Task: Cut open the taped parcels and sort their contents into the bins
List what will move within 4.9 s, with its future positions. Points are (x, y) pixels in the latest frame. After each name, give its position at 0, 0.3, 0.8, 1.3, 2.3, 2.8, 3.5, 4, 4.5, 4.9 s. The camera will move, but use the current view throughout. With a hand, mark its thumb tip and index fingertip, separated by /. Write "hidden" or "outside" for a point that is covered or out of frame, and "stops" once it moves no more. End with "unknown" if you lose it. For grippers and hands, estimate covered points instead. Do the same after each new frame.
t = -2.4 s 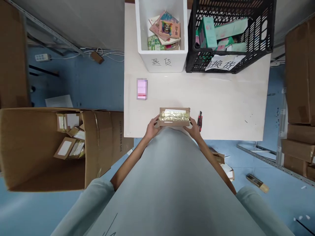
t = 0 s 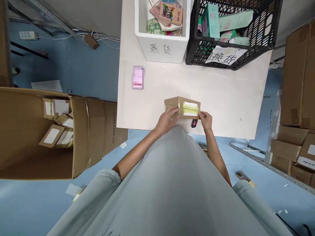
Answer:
small taped cardboard parcel: (183, 108) (174, 108) (161, 109) (175, 111) (183, 115) (182, 115) (185, 116) (183, 117) (176, 113) (177, 113)
red and black utility knife: (194, 122) (194, 122) (194, 122) (194, 122) (208, 110) (179, 116) (191, 119) (190, 119) (195, 114) (200, 114)
left hand: (177, 116)/(181, 109) (161, 113)/(163, 109) (146, 112)/(146, 112) (162, 113)/(162, 111) (170, 117)/(171, 113) (169, 117)/(172, 113) (172, 119)/(174, 114) (169, 117)/(172, 112) (165, 112)/(164, 110) (166, 111)/(165, 109)
right hand: (199, 111)/(198, 113) (188, 111)/(189, 113) (156, 114)/(159, 114) (189, 114)/(189, 117) (207, 115)/(208, 112) (185, 118)/(178, 114) (199, 122)/(189, 117) (198, 121)/(187, 117) (198, 118)/(188, 113) (207, 117)/(198, 113)

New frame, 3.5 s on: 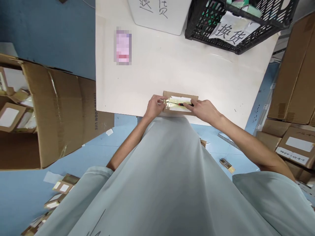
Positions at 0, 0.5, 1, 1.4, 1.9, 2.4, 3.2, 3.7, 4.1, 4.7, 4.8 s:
small taped cardboard parcel: (180, 103) (178, 103) (170, 98) (171, 98) (176, 99) (171, 99) (170, 102) (171, 103) (171, 102) (181, 101) (182, 101)
red and black utility knife: (187, 105) (188, 105) (193, 98) (199, 99) (208, 106) (203, 110) (198, 108) (197, 109) (195, 108) (208, 97) (203, 100)
left hand: (165, 105)/(167, 99) (161, 102)/(165, 97) (156, 96)/(156, 93) (158, 95)/(156, 92) (174, 97)/(172, 89) (186, 101)/(187, 95) (183, 101)/(186, 95) (183, 101)/(187, 95) (186, 101)/(187, 95) (169, 101)/(170, 96) (170, 100)/(172, 95)
right hand: (195, 109)/(184, 103) (194, 109)/(182, 103) (194, 105)/(184, 99) (204, 105)/(194, 100) (208, 113)/(199, 103) (196, 114)/(195, 106) (194, 115)/(193, 106) (194, 115)/(193, 109) (194, 114)/(193, 106) (209, 103)/(209, 91) (205, 105)/(205, 93)

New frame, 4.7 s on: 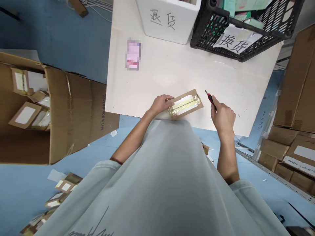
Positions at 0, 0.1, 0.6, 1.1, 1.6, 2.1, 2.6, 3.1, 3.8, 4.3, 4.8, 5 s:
small taped cardboard parcel: (185, 105) (186, 104) (192, 99) (193, 100) (193, 101) (193, 101) (183, 113) (183, 114) (181, 106) (183, 105) stops
red and black utility knife: (211, 100) (207, 103) (186, 113) (182, 112) (186, 117) (184, 115) (211, 108) (210, 111) (202, 105) (204, 115) (198, 111) (198, 109)
left hand: (173, 104)/(175, 99) (174, 103)/(176, 99) (180, 102)/(179, 98) (179, 102)/(179, 98) (178, 103)/(179, 99) (178, 102)/(179, 99) (172, 104)/(177, 100) (187, 124)/(199, 109) (173, 119)/(177, 92) (193, 108)/(193, 106) stops
right hand: (212, 107)/(213, 96) (209, 109)/(209, 98) (188, 118)/(186, 108) (188, 119)/(182, 109) (192, 126)/(185, 114) (189, 123)/(186, 113) (209, 113)/(212, 106) (209, 113)/(209, 111) (200, 109)/(200, 105) (204, 119)/(205, 110) (199, 121)/(200, 109) (198, 121)/(200, 107)

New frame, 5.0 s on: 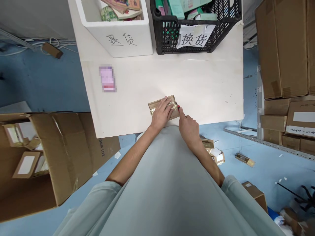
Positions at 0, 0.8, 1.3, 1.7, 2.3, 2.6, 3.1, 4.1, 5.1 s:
small taped cardboard parcel: (164, 109) (163, 110) (164, 112) (157, 112) (149, 115) (162, 110) (168, 112) stops
red and black utility knife: (179, 109) (178, 109) (180, 112) (182, 121) (171, 110) (182, 107) (167, 114) (190, 111) (179, 109)
left hand: (174, 109)/(175, 106) (173, 110)/(174, 107) (173, 112)/(175, 110) (163, 114)/(166, 109) (140, 122)/(134, 113) (150, 117)/(149, 113) (157, 115)/(156, 112) stops
right hand: (182, 121)/(181, 107) (182, 117)/(180, 103) (183, 123)/(180, 111) (184, 126)/(184, 115) (170, 109)/(172, 112) (182, 109)/(183, 110) (171, 116)/(169, 110) (195, 111)/(192, 110) (187, 110)/(183, 109)

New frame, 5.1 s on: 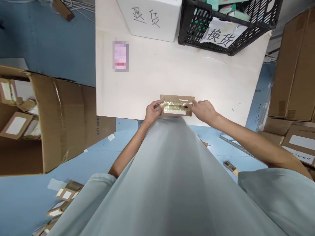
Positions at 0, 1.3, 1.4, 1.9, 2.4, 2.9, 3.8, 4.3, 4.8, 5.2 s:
small taped cardboard parcel: (177, 106) (164, 105) (164, 104) (164, 105) (164, 105) (167, 104) (167, 101) (168, 97) stops
red and black utility knife: (189, 106) (192, 108) (187, 108) (184, 109) (184, 115) (199, 100) (194, 115) stops
left hand: (163, 107)/(164, 102) (180, 106)/(180, 98) (180, 106)/(180, 98) (180, 105)/(180, 98) (179, 104)/(180, 98) (158, 104)/(155, 95) (157, 102)/(150, 88) (158, 99)/(152, 88) (156, 104)/(152, 94) (168, 111)/(174, 103)
right hand: (197, 108)/(191, 106) (192, 112)/(193, 106) (187, 113)/(188, 105) (181, 118)/(181, 106) (186, 121)/(185, 114) (198, 107)/(201, 99) (181, 94)/(179, 94) (180, 81)/(178, 84) (180, 85)/(179, 90) (180, 84)/(179, 88)

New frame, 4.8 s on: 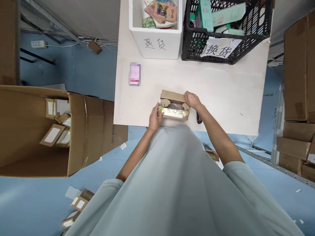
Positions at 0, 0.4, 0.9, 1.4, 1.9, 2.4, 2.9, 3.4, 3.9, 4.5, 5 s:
translucent plastic wrapping: (175, 106) (175, 106) (175, 106) (175, 106) (175, 106) (175, 106) (182, 106) (187, 104) (184, 97) (183, 104) (182, 106)
left hand: (163, 112)/(160, 102) (174, 117)/(179, 110) (170, 117)/(170, 121) (172, 124)/(172, 120) (164, 112)/(166, 112) (158, 110)/(160, 106) (172, 111)/(172, 114) (172, 108)/(172, 109) (173, 103)/(174, 104) (173, 108)/(173, 109) unknown
right hand: (184, 94)/(184, 98) (184, 92)/(184, 96) (187, 91)/(185, 95) (183, 98)/(180, 99) (178, 121)/(180, 118) (183, 120)/(181, 113) (183, 120)/(182, 113) (183, 121)/(182, 113) (180, 106)/(178, 105) (182, 113)/(180, 113) (183, 114)/(180, 116)

